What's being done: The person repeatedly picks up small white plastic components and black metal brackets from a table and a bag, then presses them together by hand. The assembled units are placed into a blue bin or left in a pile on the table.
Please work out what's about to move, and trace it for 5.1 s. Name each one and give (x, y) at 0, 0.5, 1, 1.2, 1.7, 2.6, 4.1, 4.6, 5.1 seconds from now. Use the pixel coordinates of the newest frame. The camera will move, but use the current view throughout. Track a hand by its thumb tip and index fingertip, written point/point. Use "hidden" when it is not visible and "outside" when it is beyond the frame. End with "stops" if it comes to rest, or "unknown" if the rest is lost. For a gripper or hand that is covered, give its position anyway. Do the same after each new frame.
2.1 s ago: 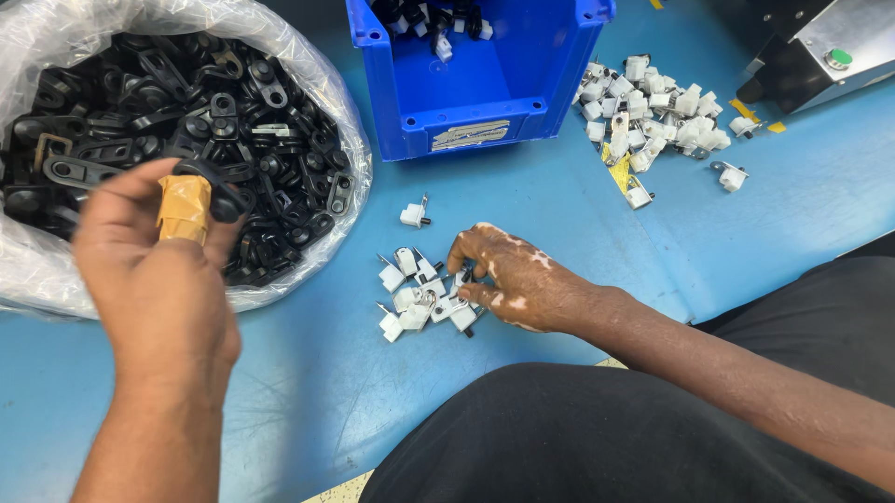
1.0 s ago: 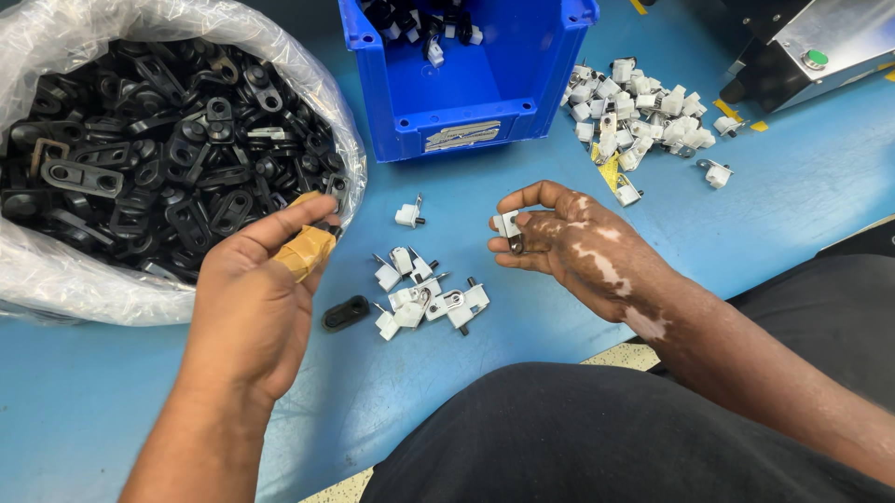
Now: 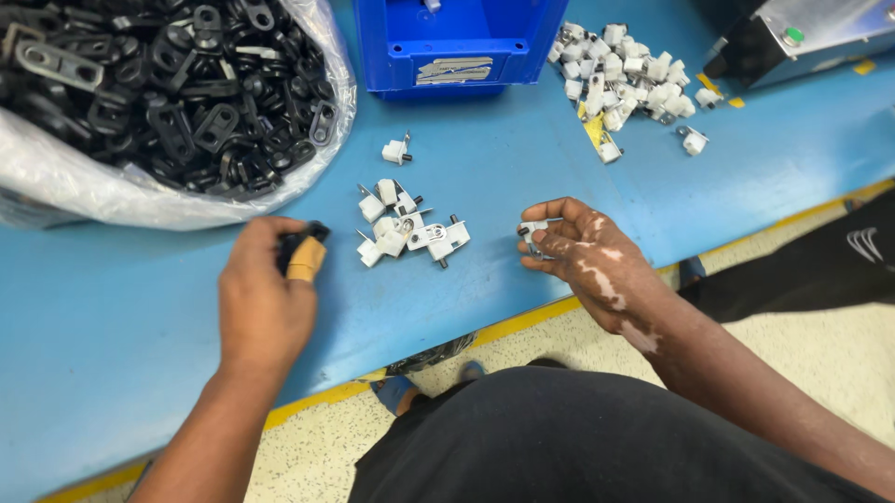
black oval bracket: (301, 243) (255, 272) (259, 308) (251, 310) (255, 279) (278, 248) (320, 225) (527, 117) (567, 157)
white plastic switch with metal tab: (534, 235) (564, 223) (560, 230) (558, 228) (517, 227) (499, 221) (521, 180) (571, 84) (544, 103)
left hand: (312, 253)/(297, 233) (227, 224)/(209, 225) (254, 288)/(238, 278) (260, 280)/(243, 273) (280, 272)/(257, 254) (303, 263)/(285, 233) (304, 240)/(298, 193) (478, 90)/(508, 111) (512, 151)/(516, 99)
right hand: (531, 236)/(526, 221) (552, 227)/(554, 215) (550, 236)/(551, 221) (549, 235)/(549, 222) (501, 232)/(506, 211) (485, 224)/(492, 204) (520, 184)/(522, 174) (576, 116)/(590, 56) (550, 137)/(543, 99)

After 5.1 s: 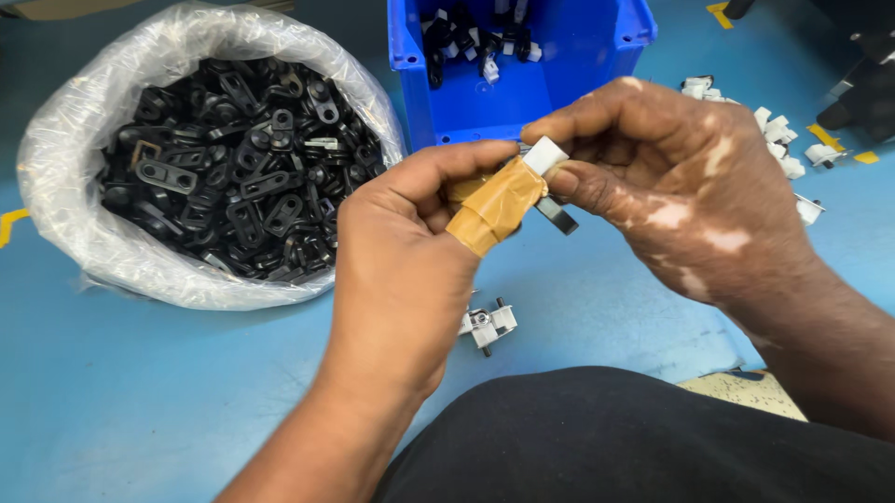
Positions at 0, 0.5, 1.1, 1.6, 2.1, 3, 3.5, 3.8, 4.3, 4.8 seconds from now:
black oval bracket: (554, 211) (531, 176) (538, 191) (534, 170) (541, 163) (570, 126) (535, 203) hidden hidden hidden
white plastic switch with metal tab: (544, 156) (551, 144) (569, 155) (599, 150) (574, 169) (565, 180) (559, 215) hidden hidden hidden
white plastic switch with metal tab: (503, 319) (503, 319) (503, 319) (503, 319) (503, 319) (503, 319) (503, 319) (503, 319) (494, 290) (496, 251)
left hand: (511, 204)/(514, 156) (479, 194)/(490, 145) (523, 180)/(510, 144) (483, 167)/(488, 134) (505, 151)/(487, 103) (523, 145)/(519, 102) (486, 255)/(504, 191) (331, 236)/(333, 199) (323, 249)/(324, 228) (375, 229)/(373, 205)
right hand: (555, 187)/(547, 151) (559, 187)/(572, 126) (537, 192)/(587, 124) (558, 188)/(575, 141) (525, 182)/(549, 132) (502, 233)/(568, 141) (509, 260)/(518, 178) (599, 129)/(616, 59) (498, 316)/(488, 277) (499, 278)/(501, 249)

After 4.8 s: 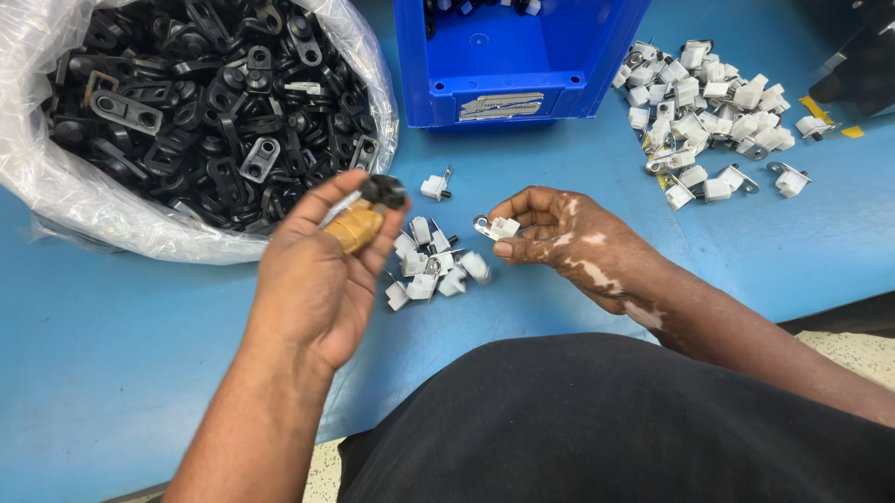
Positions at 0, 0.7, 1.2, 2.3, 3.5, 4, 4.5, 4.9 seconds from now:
black oval bracket: (382, 191) (469, 207) (512, 172) (538, 189) (509, 181) (532, 166) (461, 341) (461, 341)
white plastic switch with metal tab: (501, 228) (549, 178) (558, 170) (554, 153) (526, 131) (554, 117) (467, 284) (442, 333)
left hand: (366, 199)/(364, 172) (437, 210)/(451, 167) (476, 177)/(514, 169) (510, 148)/(520, 102) (462, 177)/(466, 106) (509, 125)/(511, 95) (473, 260)/(482, 238) (411, 345)/(407, 321)
right hand: (496, 256)/(497, 226) (559, 182)/(552, 124) (561, 172)/(551, 128) (563, 161)/(580, 93) (534, 170)/(550, 97) (555, 159)/(584, 91) (510, 267)/(509, 263) (536, 309)/(532, 293)

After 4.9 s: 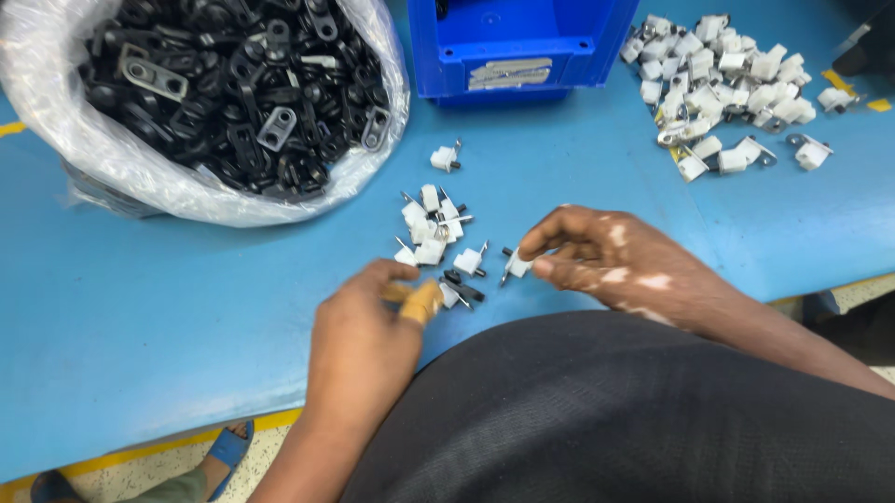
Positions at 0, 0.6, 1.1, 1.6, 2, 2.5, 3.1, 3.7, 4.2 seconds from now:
black oval bracket: (463, 289) (443, 261) (495, 143) (541, 66) (546, 51) (594, 46) (556, 8) (568, 32) (529, 102)
white plastic switch with metal tab: (449, 295) (439, 276) (517, 112) (592, 61) (600, 52) (639, 77) (598, 64) (558, 121) (543, 145)
left hand: (418, 306)/(414, 283) (409, 280)/(417, 267) (471, 160)/(487, 139) (470, 136)/(518, 118) (483, 102)/(528, 90) (518, 103)/(539, 104) (505, 92)/(530, 58) (523, 104)/(562, 55) (489, 148)/(520, 159)
right hand: (544, 272)/(540, 259) (440, 300)/(426, 264) (517, 165)/(513, 95) (563, 104)/(618, 38) (556, 100)/(635, 9) (564, 97)/(594, 71) (547, 86)/(582, 33) (520, 171)/(579, 82) (508, 193)/(540, 122)

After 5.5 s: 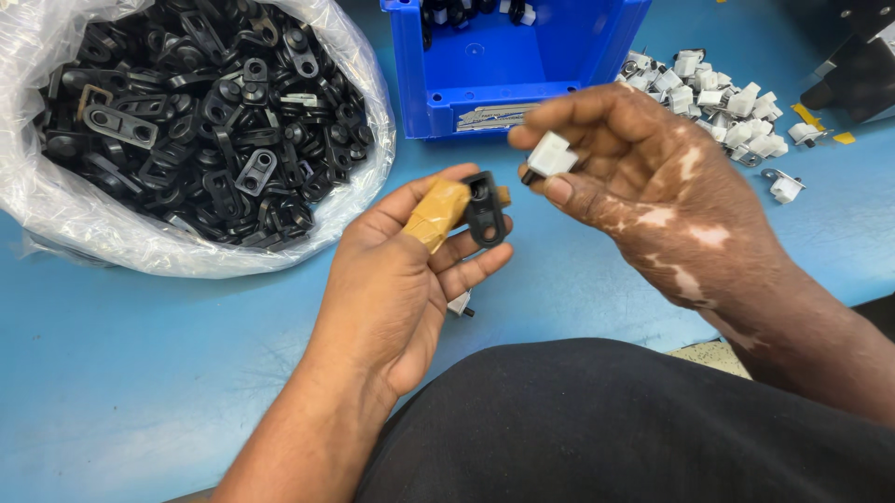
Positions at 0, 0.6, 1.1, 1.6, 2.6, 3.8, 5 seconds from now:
black oval bracket: (484, 210) (498, 159) (566, 186) (533, 149) (571, 154) (560, 100) (569, 125)
white plastic switch with metal tab: (551, 155) (563, 145) (575, 120) (563, 111) (629, 110) (594, 98) (584, 147)
left hand: (448, 200)/(472, 179) (472, 179)/(503, 175) (511, 155)/(518, 129) (460, 197)/(480, 108) (529, 144)/(529, 91) (508, 98)/outside (514, 161)/(525, 107)
right hand: (553, 196)/(545, 135) (562, 177)/(566, 111) (572, 130)/(570, 87) (559, 153)/(577, 87) (579, 148)/(653, 77) (569, 118)/(586, 81) (548, 211)/(631, 128)

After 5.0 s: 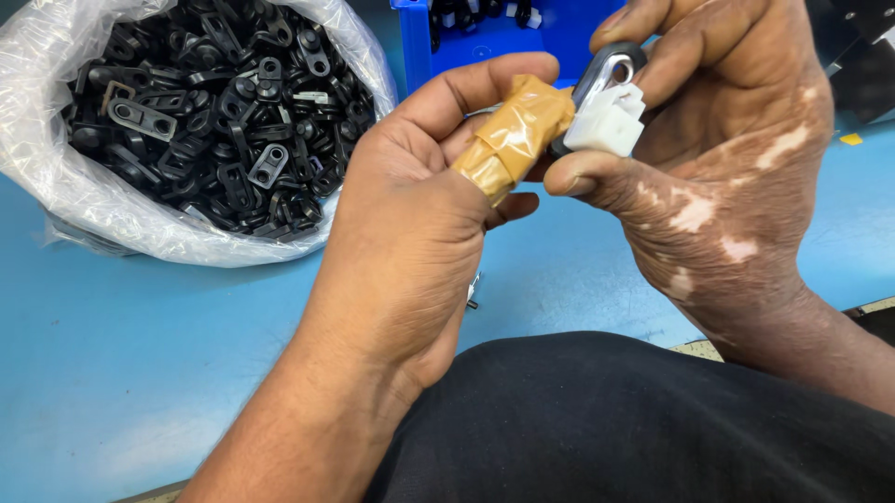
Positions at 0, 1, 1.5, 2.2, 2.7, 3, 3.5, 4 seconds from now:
black oval bracket: hidden (295, 210) (298, 203) (536, 154) (614, 143) (815, 117) outside outside
white plastic switch with metal tab: (473, 291) (473, 291) (489, 242) (589, 151) (710, 79) outside outside outside
left hand: (531, 138)/(543, 83) (276, 235)/(299, 194) (273, 180)/(283, 141) (527, 182)/(522, 124) (581, 153)/(591, 109) (775, 128)/(796, 84) outside outside
right hand: (565, 191)/(655, 105) (464, 324)/(450, 267) (504, 258)/(481, 244) (552, 179)/(545, 168) (631, 143)/(625, 132) (841, 115)/(814, 106) outside outside

